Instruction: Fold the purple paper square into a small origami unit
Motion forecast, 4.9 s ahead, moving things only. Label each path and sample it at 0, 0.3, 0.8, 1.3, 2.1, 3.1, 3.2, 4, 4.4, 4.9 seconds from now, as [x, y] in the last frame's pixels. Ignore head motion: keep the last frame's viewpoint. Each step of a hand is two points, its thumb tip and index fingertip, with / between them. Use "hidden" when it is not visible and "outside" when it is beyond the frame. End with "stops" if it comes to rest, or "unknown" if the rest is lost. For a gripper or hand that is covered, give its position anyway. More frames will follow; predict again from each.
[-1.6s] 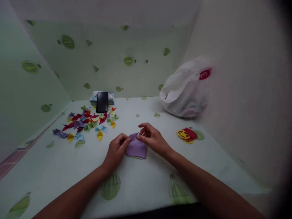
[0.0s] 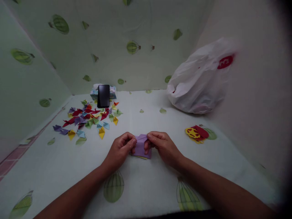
left hand: [137, 139]/[135, 145] [137, 139]/[135, 144] [137, 138]/[136, 143] [140, 141]/[138, 145] [140, 142]/[137, 148] [136, 139]/[136, 141] [135, 138]/[135, 144] [138, 141]/[140, 148] [139, 140]/[142, 144] [140, 142]/[141, 144]
right hand: [146, 134]/[146, 146] [146, 134]/[147, 144] [146, 134]/[147, 144] [141, 140]/[144, 149] [142, 141]/[143, 140] [144, 139]/[145, 145] [148, 137]/[148, 142] [142, 141]/[144, 146] stops

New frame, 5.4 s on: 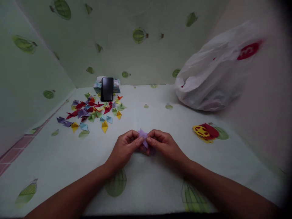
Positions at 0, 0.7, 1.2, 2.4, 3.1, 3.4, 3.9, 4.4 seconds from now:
right hand: [145, 138]/[148, 144] [142, 146]/[148, 151] [143, 144]/[149, 148] [147, 136]/[149, 142] [145, 138]/[149, 144] [145, 141]/[148, 140] [146, 137]/[149, 143] [147, 136]/[147, 142]

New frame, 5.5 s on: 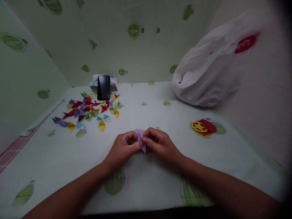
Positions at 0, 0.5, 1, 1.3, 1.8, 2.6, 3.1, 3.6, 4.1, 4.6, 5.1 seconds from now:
left hand: [145, 142]/[138, 147] [145, 146]/[140, 148] [147, 145]/[143, 147] [143, 136]/[144, 145] [144, 138]/[145, 145] [145, 137]/[142, 146] stops

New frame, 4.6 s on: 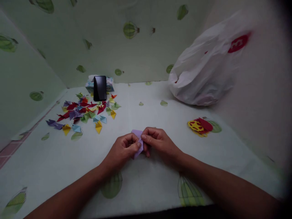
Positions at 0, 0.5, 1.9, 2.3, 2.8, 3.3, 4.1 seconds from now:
left hand: [143, 142]/[140, 149] [142, 139]/[140, 147] [141, 138]/[139, 145] [138, 136]/[136, 141] [141, 138]/[138, 135] stops

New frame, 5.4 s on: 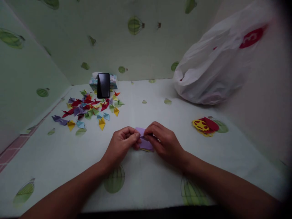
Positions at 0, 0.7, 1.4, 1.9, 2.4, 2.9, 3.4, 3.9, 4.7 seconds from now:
left hand: [140, 133]/[139, 137] [142, 134]/[140, 138] [139, 129]/[141, 139] [143, 134]/[142, 140] [142, 135]/[139, 142] [144, 138]/[141, 143] [140, 132]/[140, 137] [144, 136]/[143, 142] [143, 137]/[138, 143]

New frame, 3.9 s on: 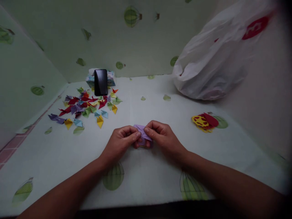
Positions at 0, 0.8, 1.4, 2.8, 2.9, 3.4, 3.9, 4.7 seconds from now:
left hand: [142, 133]/[141, 139] [141, 134]/[137, 140] [139, 129]/[136, 139] [139, 132]/[135, 138] [140, 133]/[137, 138] [142, 132]/[141, 137] [140, 130]/[141, 137] [138, 133]/[138, 133]
right hand: [143, 129]/[147, 135] [140, 133]/[145, 137] [139, 136]/[146, 141] [135, 135]/[140, 137] [136, 133]/[141, 134] [143, 130]/[146, 136] [142, 130]/[146, 137] [142, 132]/[144, 130]

